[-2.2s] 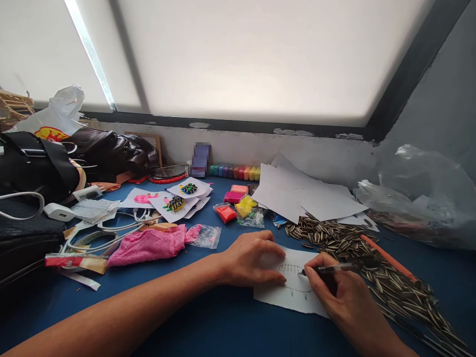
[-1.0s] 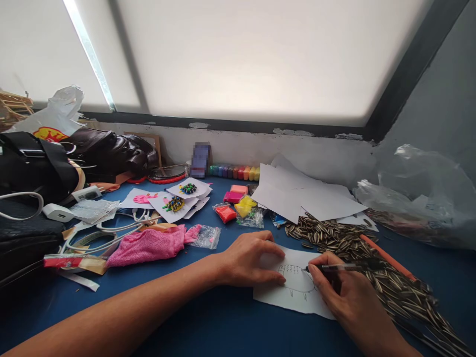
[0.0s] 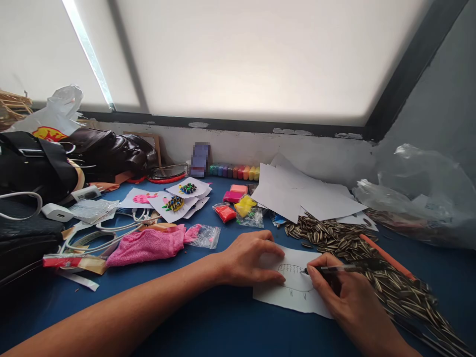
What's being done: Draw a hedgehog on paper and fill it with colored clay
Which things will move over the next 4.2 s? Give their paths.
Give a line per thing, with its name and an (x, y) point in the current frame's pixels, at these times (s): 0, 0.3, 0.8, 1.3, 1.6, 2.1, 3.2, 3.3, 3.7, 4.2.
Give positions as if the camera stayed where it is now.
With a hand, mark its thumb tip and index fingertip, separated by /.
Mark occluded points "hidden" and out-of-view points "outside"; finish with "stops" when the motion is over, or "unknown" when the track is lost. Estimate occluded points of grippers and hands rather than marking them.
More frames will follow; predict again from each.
black pen with clear barrel: (335, 269) (338, 268) (337, 269) (349, 266) (346, 266) (344, 266) (343, 268) (343, 267) (343, 269) (348, 265)

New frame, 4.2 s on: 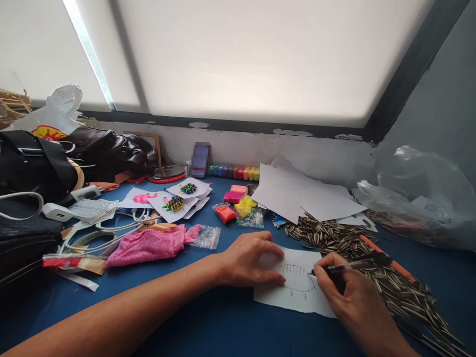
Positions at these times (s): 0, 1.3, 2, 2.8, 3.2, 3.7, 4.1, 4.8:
black pen with clear barrel: (348, 266) (356, 262) (346, 262) (346, 263) (355, 270) (352, 271) (353, 272) (340, 272)
small paper with hedgehog sketch: (295, 281) (298, 280) (297, 278) (298, 278) (297, 275) (297, 271) stops
left hand: (287, 287)/(284, 261) (270, 263)/(285, 259) (269, 253)/(283, 250) (271, 258)/(281, 260) (274, 251)/(284, 255) (270, 246)/(286, 249) stops
right hand: (313, 265)/(319, 281) (321, 259)/(324, 277) (313, 261)/(320, 277) (316, 256)/(317, 275) (319, 259)/(310, 261) (322, 258)/(314, 280) (321, 262)/(309, 285) (314, 266)/(314, 286)

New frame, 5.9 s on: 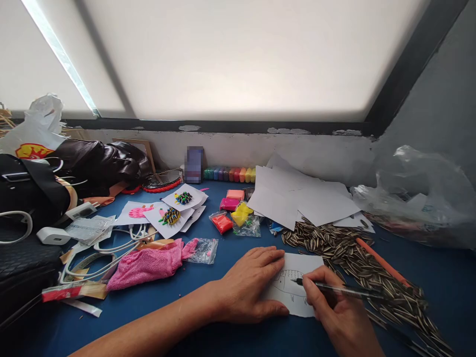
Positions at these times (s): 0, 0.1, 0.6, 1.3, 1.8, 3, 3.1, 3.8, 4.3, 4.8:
black pen with clear barrel: (335, 288) (333, 287) (329, 287) (326, 286) (326, 288) (330, 290) (330, 289) (329, 290) (341, 290) (334, 291)
right hand: (303, 279)/(305, 294) (305, 279)/(304, 293) (301, 279)/(302, 294) (298, 278)/(299, 292) (299, 279)/(300, 293) (301, 280)/(301, 292) (302, 279)/(302, 292) (302, 281)/(304, 294) (312, 280)/(312, 294) (307, 281)/(306, 294)

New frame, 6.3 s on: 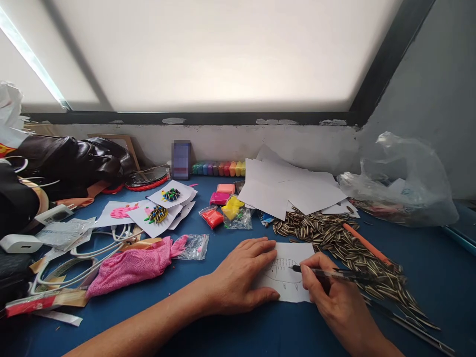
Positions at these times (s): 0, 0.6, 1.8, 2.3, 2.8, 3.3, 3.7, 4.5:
black pen with clear barrel: (330, 273) (330, 274) (333, 272) (332, 273) (333, 274) (339, 270) (337, 270) (346, 266)
right hand: (302, 265)/(303, 279) (302, 266)/(304, 279) (305, 264)/(306, 279) (305, 265)/(306, 280) (306, 267)/(310, 283) (309, 264)/(313, 280) (308, 263)/(310, 278) (315, 259)/(321, 277)

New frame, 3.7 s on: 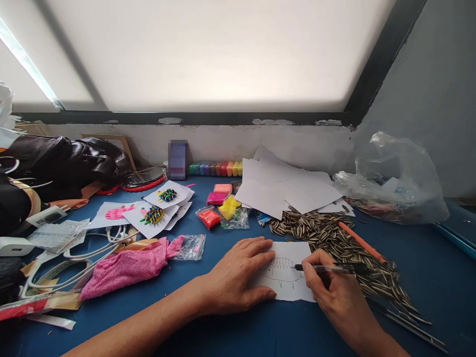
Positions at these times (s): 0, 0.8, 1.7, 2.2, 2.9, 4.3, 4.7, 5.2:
black pen with clear barrel: (332, 268) (340, 264) (337, 272) (337, 273) (345, 272) (343, 273) (347, 272) (317, 281)
right hand: (304, 261)/(306, 276) (311, 257)/(316, 275) (308, 265)/(309, 280) (308, 265)/(309, 279) (312, 263)/(315, 280) (311, 264)/(314, 280) (315, 264)/(320, 284) (289, 273)/(289, 285)

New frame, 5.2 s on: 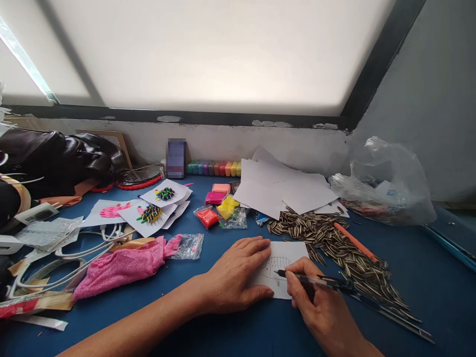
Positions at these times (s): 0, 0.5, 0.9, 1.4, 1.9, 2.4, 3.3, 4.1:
black pen with clear barrel: (314, 280) (312, 277) (312, 277) (312, 278) (328, 273) (327, 273) (315, 276) (315, 278)
right hand: (287, 271)/(287, 283) (286, 270)/(284, 279) (286, 269)/(285, 279) (286, 270)/(286, 282) (297, 264)/(299, 279) (297, 264)/(297, 280) (289, 268)/(289, 280) (289, 269)/(290, 282)

